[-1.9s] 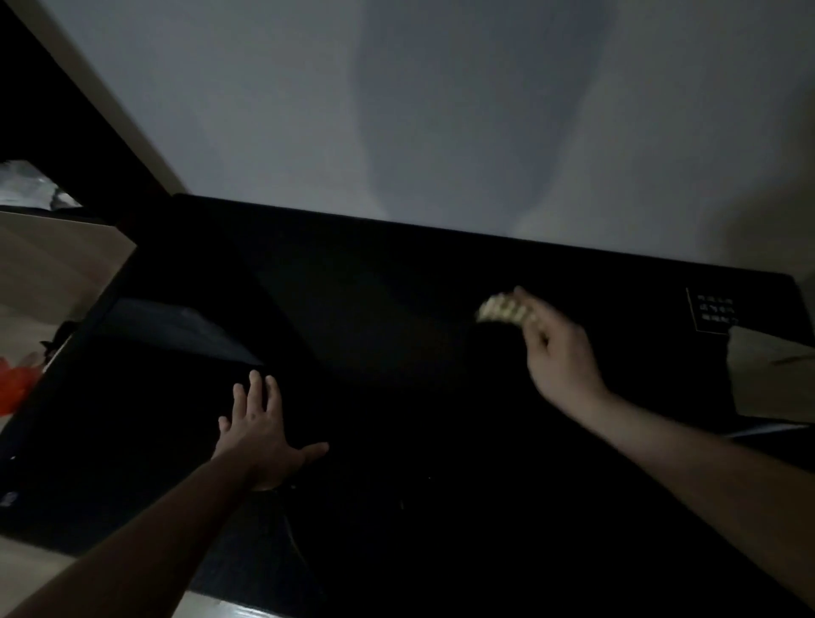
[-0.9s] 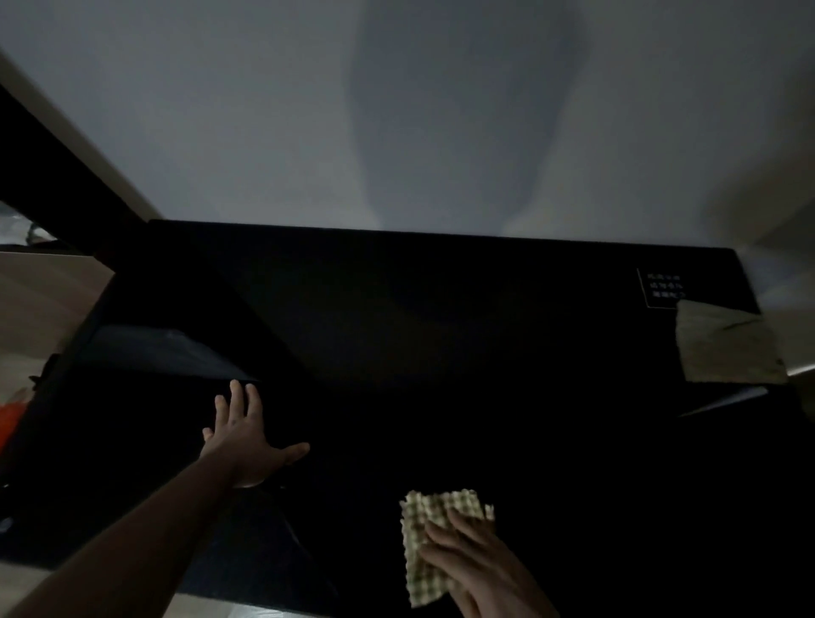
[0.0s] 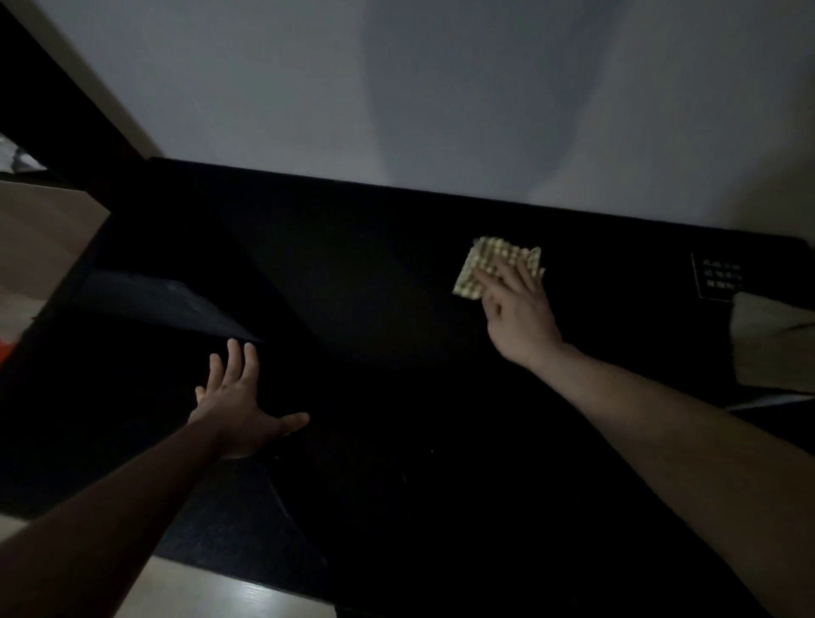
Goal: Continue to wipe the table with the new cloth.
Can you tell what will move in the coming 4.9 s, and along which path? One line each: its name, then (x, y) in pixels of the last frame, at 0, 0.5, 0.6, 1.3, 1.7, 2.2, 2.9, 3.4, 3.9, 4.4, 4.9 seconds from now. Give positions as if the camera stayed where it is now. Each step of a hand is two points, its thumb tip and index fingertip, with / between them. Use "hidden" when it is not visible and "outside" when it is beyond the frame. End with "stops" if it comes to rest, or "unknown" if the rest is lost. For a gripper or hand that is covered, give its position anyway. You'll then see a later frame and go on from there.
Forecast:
yellow checkered cloth: (498, 270) (485, 501) (486, 481) (562, 293) (465, 591) (595, 282) (564, 487) (647, 283) (648, 356) (630, 460) (638, 427)
right hand: (491, 299)/(479, 274) (471, 560)/(456, 502) (463, 542)/(464, 467) (559, 318)/(557, 282) outside/(443, 567) (603, 310)/(601, 277) (574, 522)/(550, 468) (656, 312)/(651, 278) (640, 396)/(631, 351) (648, 495)/(649, 438) (636, 476)/(621, 419)

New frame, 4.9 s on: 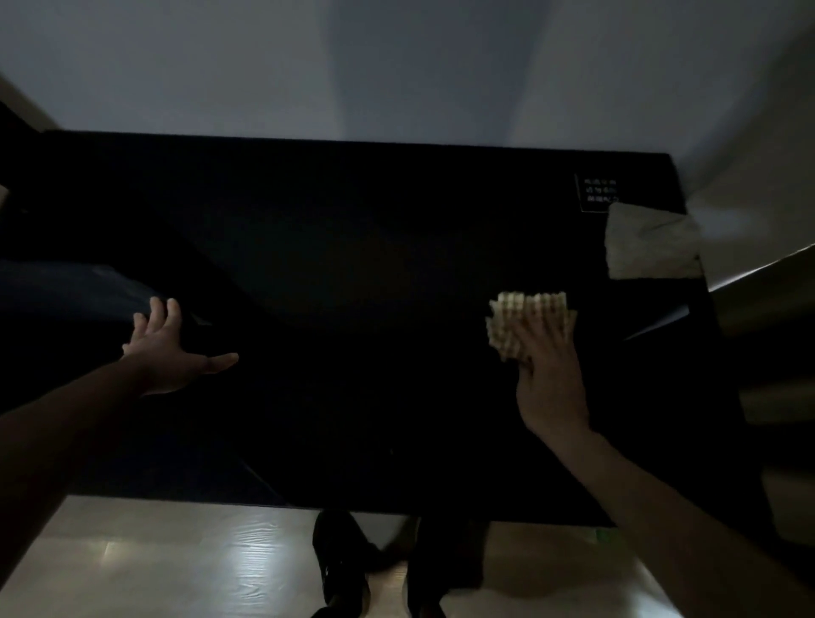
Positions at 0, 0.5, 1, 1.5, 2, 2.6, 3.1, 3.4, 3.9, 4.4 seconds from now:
yellow checkered cloth: (528, 324) (616, 303) (522, 344) (597, 398) (647, 353) (541, 233) (513, 180) (514, 308) (530, 268) (605, 331)
left hand: (237, 361)/(173, 302) (238, 360)/(173, 302) (236, 359)/(170, 305) (357, 372)/(315, 313) (377, 386)/(327, 312) stops
right hand: (530, 365)/(515, 319) (620, 336)/(618, 298) (528, 385)/(513, 340) (634, 428)/(607, 379) (635, 396)/(624, 351) (551, 251)/(549, 227) (505, 214)/(494, 189) (519, 346)/(497, 315) (509, 307)/(510, 266) (617, 363)/(591, 328)

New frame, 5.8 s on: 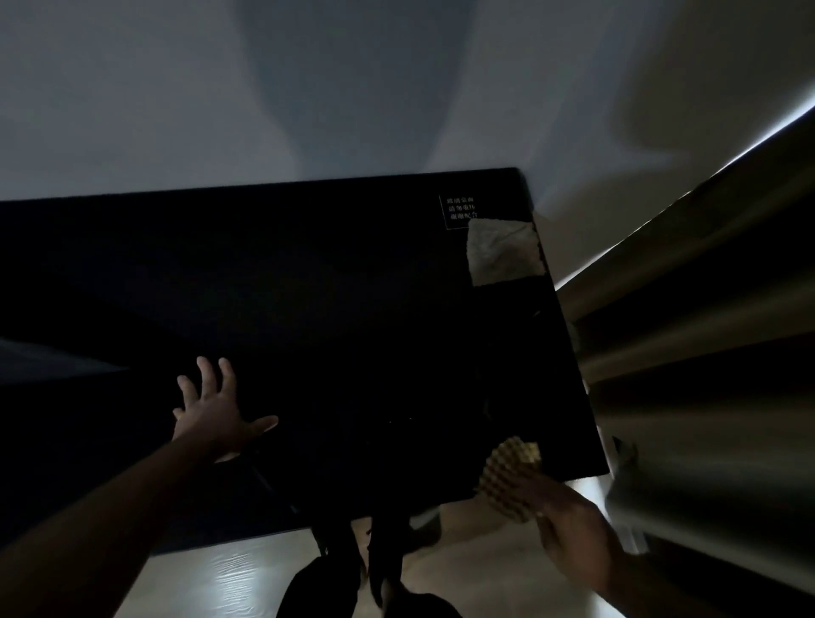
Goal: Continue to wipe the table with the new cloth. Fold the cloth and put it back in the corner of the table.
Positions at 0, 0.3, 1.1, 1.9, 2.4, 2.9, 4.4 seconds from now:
yellow checkered cloth: (509, 475) (554, 355) (403, 472) (451, 423) (308, 508) (340, 449) (498, 179)
left hand: (281, 421)/(226, 360) (280, 420)/(226, 360) (280, 421)/(225, 360) (240, 445)/(220, 373) (230, 496)/(243, 460) (295, 456)/(299, 441) (502, 173)/(475, 168)
right hand: (540, 513)/(502, 478) (579, 390)/(562, 350) (426, 513)/(394, 487) (446, 473)/(436, 434) (327, 486)/(305, 476) (385, 425)/(361, 422) (530, 164)/(531, 154)

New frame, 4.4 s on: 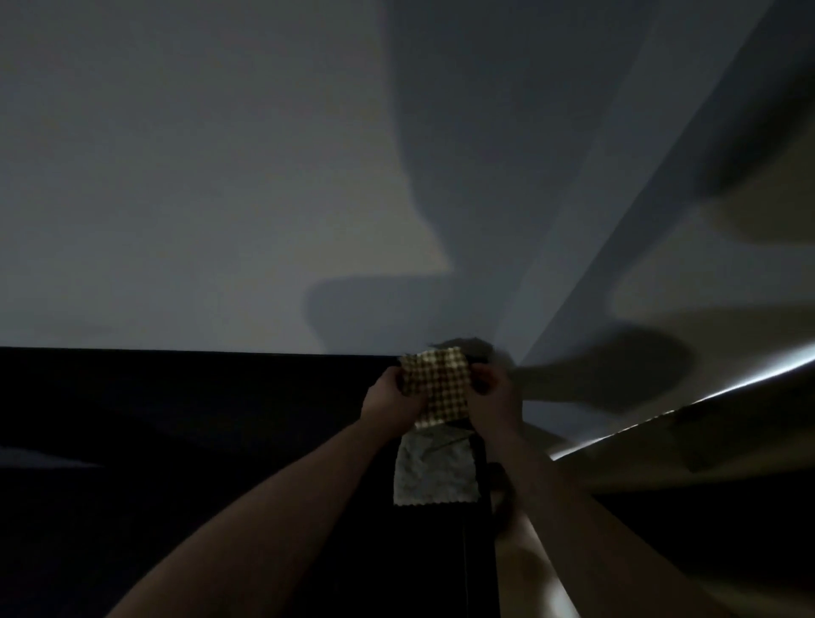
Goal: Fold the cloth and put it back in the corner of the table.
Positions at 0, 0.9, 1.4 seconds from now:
left hand: (427, 394)/(410, 376) (415, 526)/(427, 463) (396, 552)/(413, 489)
right hand: (462, 383)/(468, 369) (470, 490)/(474, 458) (454, 533)/(449, 475)

